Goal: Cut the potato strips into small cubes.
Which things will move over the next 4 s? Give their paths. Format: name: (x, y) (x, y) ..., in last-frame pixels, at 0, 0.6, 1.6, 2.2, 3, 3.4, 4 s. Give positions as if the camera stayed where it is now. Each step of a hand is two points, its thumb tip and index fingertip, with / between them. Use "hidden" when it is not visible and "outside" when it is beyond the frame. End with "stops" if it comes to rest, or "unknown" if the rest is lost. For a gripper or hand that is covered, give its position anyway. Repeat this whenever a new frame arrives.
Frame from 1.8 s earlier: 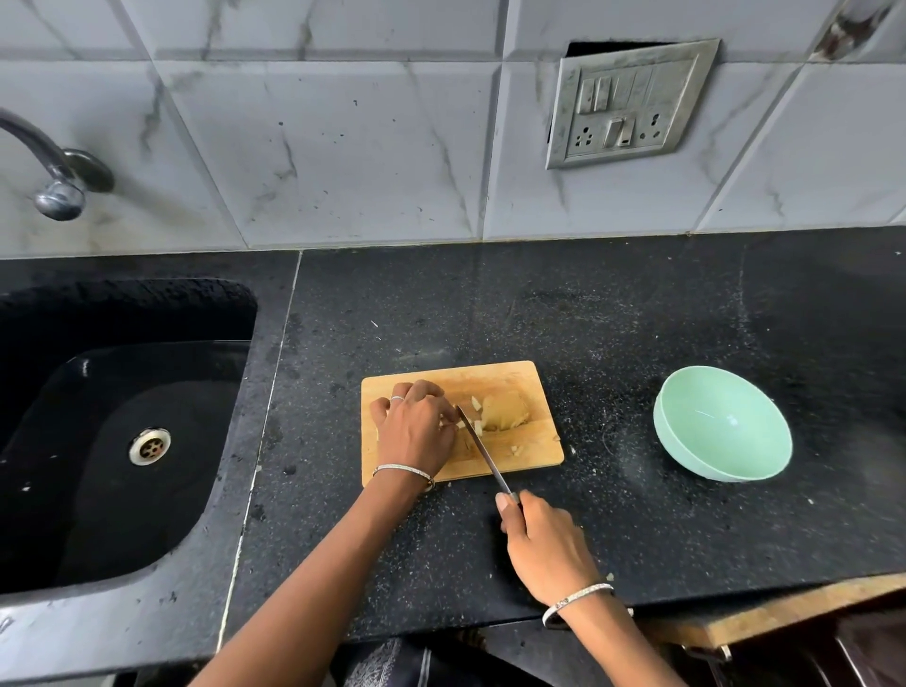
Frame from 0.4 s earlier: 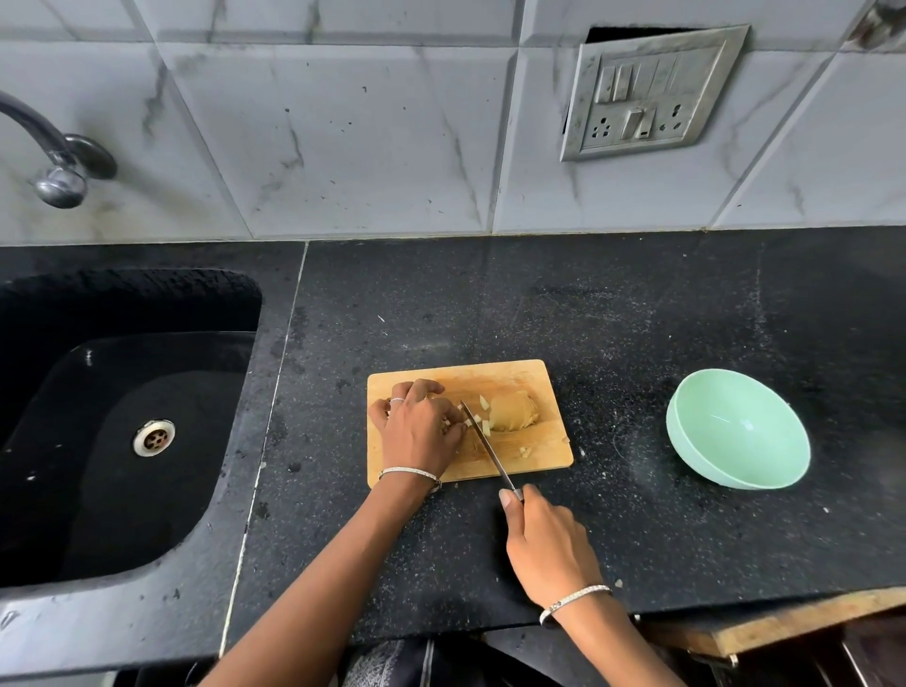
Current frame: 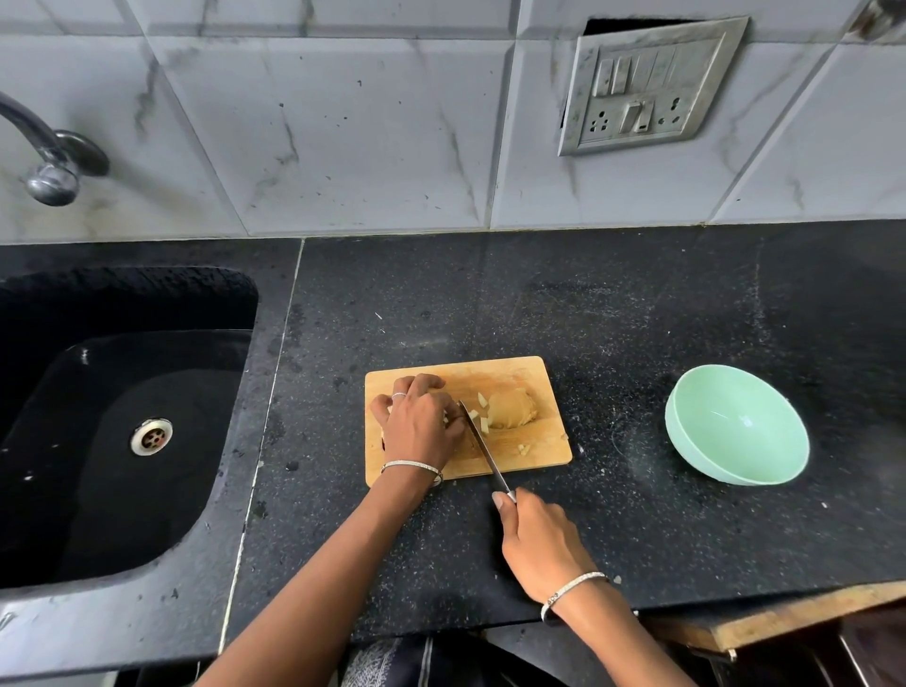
steel kitchen knife: (491, 460) (508, 455) (512, 460) (503, 465) (500, 468) stops
left hand: (459, 415)/(456, 416) (454, 409)/(456, 403) (435, 399)/(444, 383) (477, 433)/(463, 423) (469, 425)/(467, 418) (462, 425)/(459, 414) (461, 420)/(460, 416)
right hand: (498, 489)/(504, 517) (520, 487)/(531, 516) (526, 491)/(538, 518) (518, 499)/(513, 529) (512, 500)/(516, 528) stops

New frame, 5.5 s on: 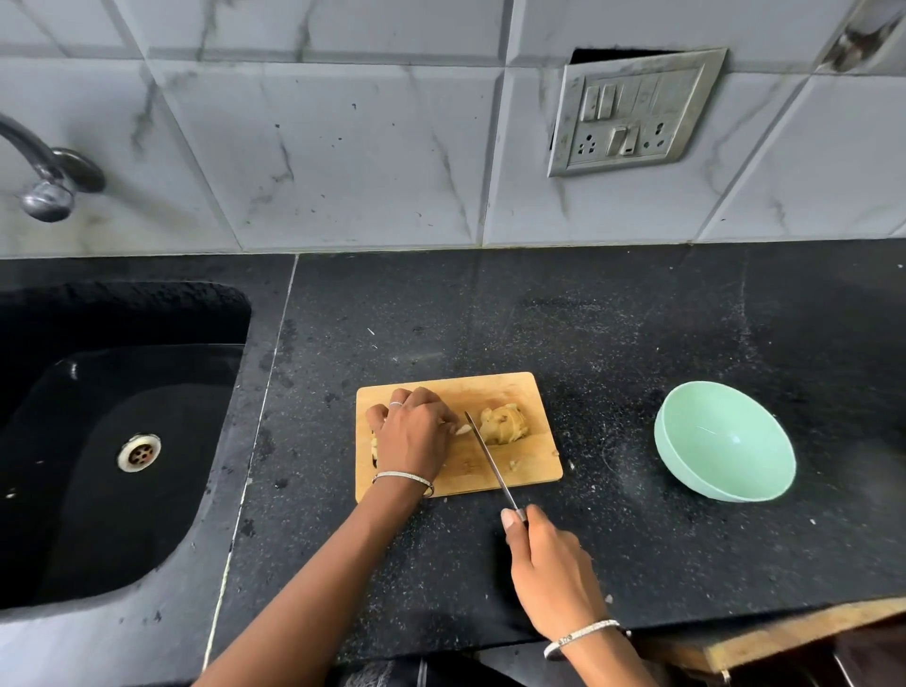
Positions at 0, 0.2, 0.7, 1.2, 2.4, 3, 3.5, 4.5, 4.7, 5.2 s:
steel kitchen knife: (498, 476) (490, 474) (490, 469) (489, 473) (491, 482) (506, 479) (504, 470) (498, 471) (505, 465) (525, 457)
pile of diced potato: (375, 445) (375, 445) (375, 445) (375, 445) (375, 445) (375, 445) (389, 448) (424, 456) (383, 439) (383, 439)
left hand: (450, 418)/(454, 417) (448, 423)/(451, 420) (455, 421)/(456, 420) (454, 420)/(449, 426) (449, 418)/(445, 424) (462, 418)/(464, 419) (448, 431)/(442, 434) (417, 413)/(429, 412) (442, 412)/(446, 411) (492, 434)/(484, 415)
right hand: (510, 507)/(515, 534) (499, 506)/(507, 530) (501, 499)/(508, 520) (497, 502)/(507, 524) (503, 507)/(510, 545) (520, 511)/(525, 556) (513, 502)/(517, 536) (510, 508)/(516, 539) (517, 501)/(521, 534) (534, 497)/(532, 531)

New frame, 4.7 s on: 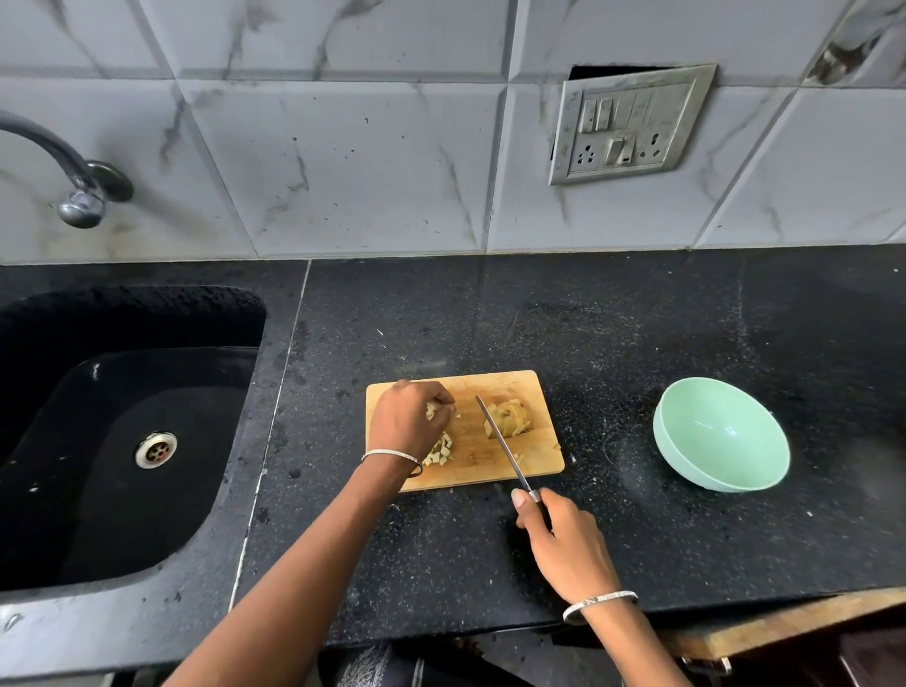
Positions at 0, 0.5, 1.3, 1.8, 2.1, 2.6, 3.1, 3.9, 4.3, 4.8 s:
steel kitchen knife: (508, 455) (528, 447) (522, 454) (517, 460) (509, 463) (511, 470) (499, 465) (498, 467) stops
small potato slice: hidden (487, 417) (488, 420) (483, 426) (475, 432) stops
left hand: (448, 406)/(451, 404) (496, 427)/(488, 409) (492, 429)/(486, 407) (482, 432)/(478, 417) (476, 439)/(468, 416) (475, 433)/(471, 419) (473, 434)/(471, 419) (468, 437)/(467, 420) (468, 436)/(464, 424) (463, 435)/(458, 424)
right hand: (520, 488)/(524, 521) (536, 484)/(534, 518) (531, 488)/(534, 521) (527, 492)/(532, 526) (518, 492)/(525, 525) (521, 496)/(526, 525) (506, 491)/(512, 524) (509, 490)/(514, 520) (500, 495)/(509, 521) (502, 494)/(505, 524)

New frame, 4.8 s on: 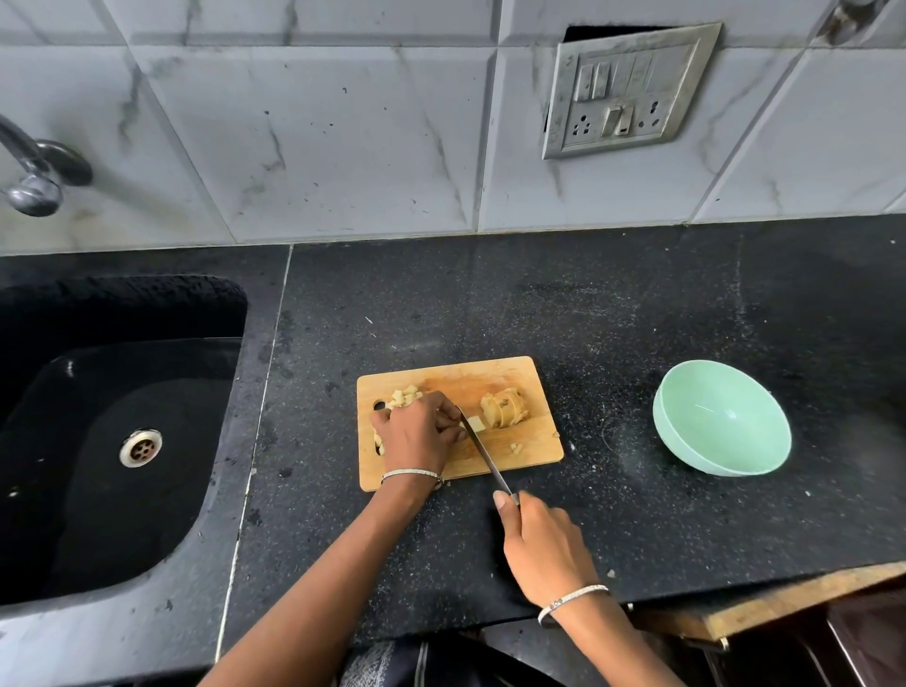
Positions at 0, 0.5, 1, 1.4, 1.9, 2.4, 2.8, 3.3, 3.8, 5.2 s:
steel kitchen knife: (491, 463) (489, 467) (511, 458) (492, 458) (483, 466) (516, 428) (522, 429) (509, 438) (498, 442) (491, 446)
small potato slice: (471, 424) (473, 424) (471, 425) (461, 426) (448, 433) hidden hidden hidden hidden hidden
round potato slice: hidden hidden hidden hidden hidden hidden (493, 407) (477, 413) stops
left hand: (460, 426)/(454, 416) (457, 427)/(452, 414) (451, 416)/(457, 411) (457, 423)/(456, 412) (446, 402)/(437, 400) (480, 407)/(473, 374) (504, 414)/(490, 389) (478, 427)/(465, 398) (480, 425)/(464, 405) (473, 418)/(464, 402)
right hand: (501, 488)/(505, 517) (497, 491)/(509, 514) (522, 486)/(530, 511) (498, 485)/(503, 531) (493, 490)/(498, 529) (525, 462)/(523, 493) (531, 464)/(529, 496) (520, 470)/(527, 499) (510, 470)/(511, 504) (503, 469)/(508, 498)

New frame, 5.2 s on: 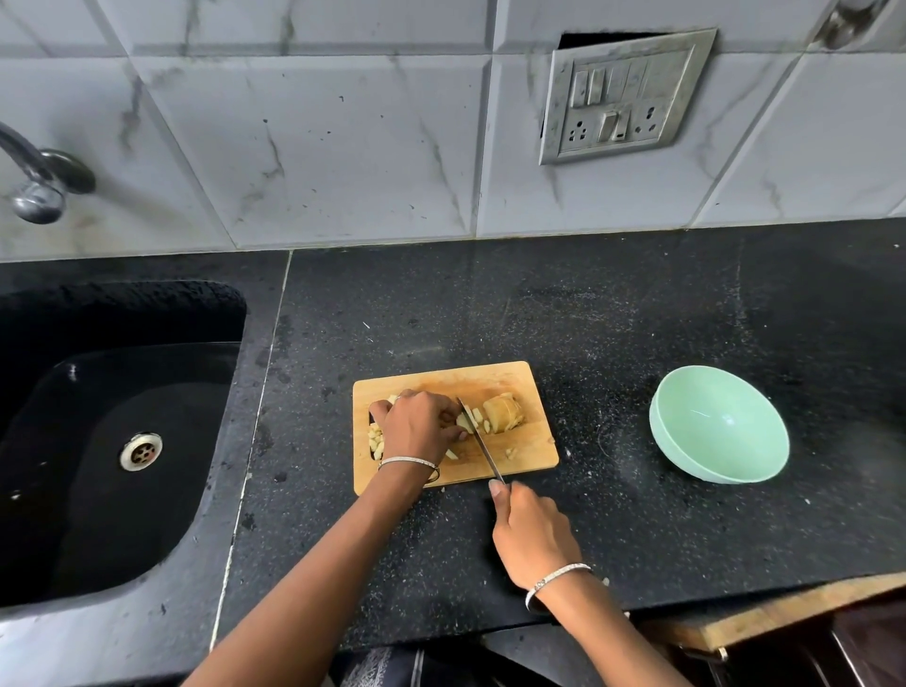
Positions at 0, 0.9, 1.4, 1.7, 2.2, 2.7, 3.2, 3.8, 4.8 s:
steel kitchen knife: (486, 452) (485, 447) (480, 454) (477, 456) (499, 435) (469, 452) (504, 439) (525, 426) (518, 435)
round potato slice: (470, 421) (469, 420) (469, 420) (470, 421) (468, 420) (448, 432) (454, 433) (454, 436) hidden
left hand: (468, 423)/(459, 408) (456, 423)/(450, 406) (456, 422)/(451, 417) (449, 418)/(449, 411) (440, 409)/(444, 401) (440, 430)/(467, 410) (461, 405)/(456, 401) (439, 417)/(445, 408) (487, 431)/(477, 398)
right hand: (496, 474)/(502, 504) (502, 475)/(505, 510) (490, 476)/(499, 500) (487, 470)/(497, 522) (513, 462)/(517, 487) (478, 469)/(485, 498) (529, 467)/(538, 511) (540, 458)/(538, 501) (532, 465)/(531, 506)

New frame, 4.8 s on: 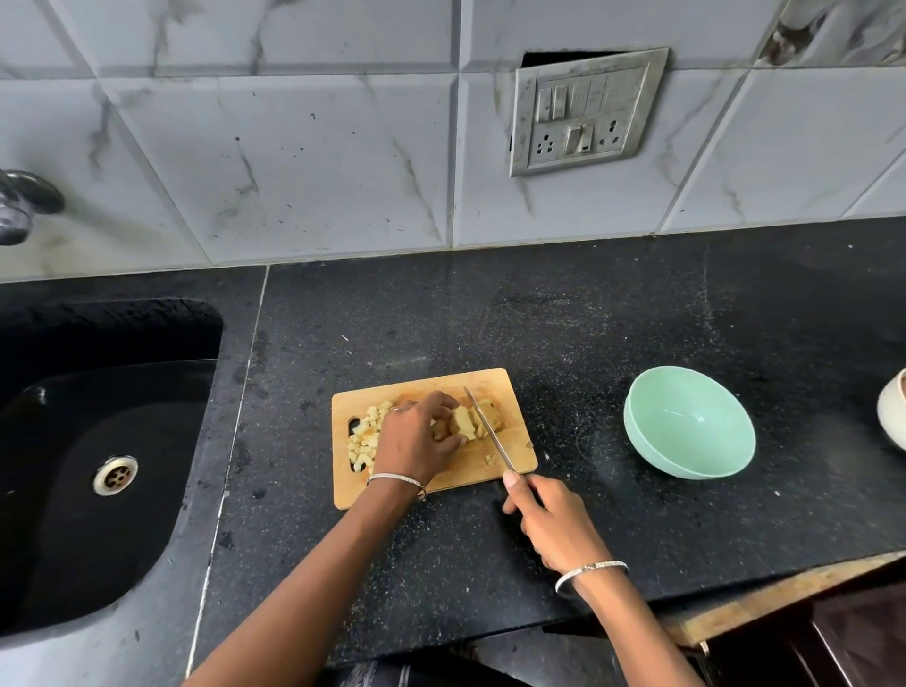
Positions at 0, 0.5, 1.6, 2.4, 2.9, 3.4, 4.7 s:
steel kitchen knife: (495, 441) (486, 438) (473, 440) (472, 445) (467, 447) (475, 445) (470, 464)
left hand: (465, 439)/(456, 406) (463, 439)/(455, 399) (461, 439)/(453, 415) (458, 435)/(450, 414) (451, 433)/(450, 416) (454, 443)/(441, 411) (441, 426)/(440, 418)
right hand: (510, 469)/(511, 511) (503, 466)/(494, 510) (485, 462)/(488, 496) (489, 466)/(491, 508) (480, 469)/(485, 500) (499, 472)/(500, 515) (491, 491)/(494, 523)

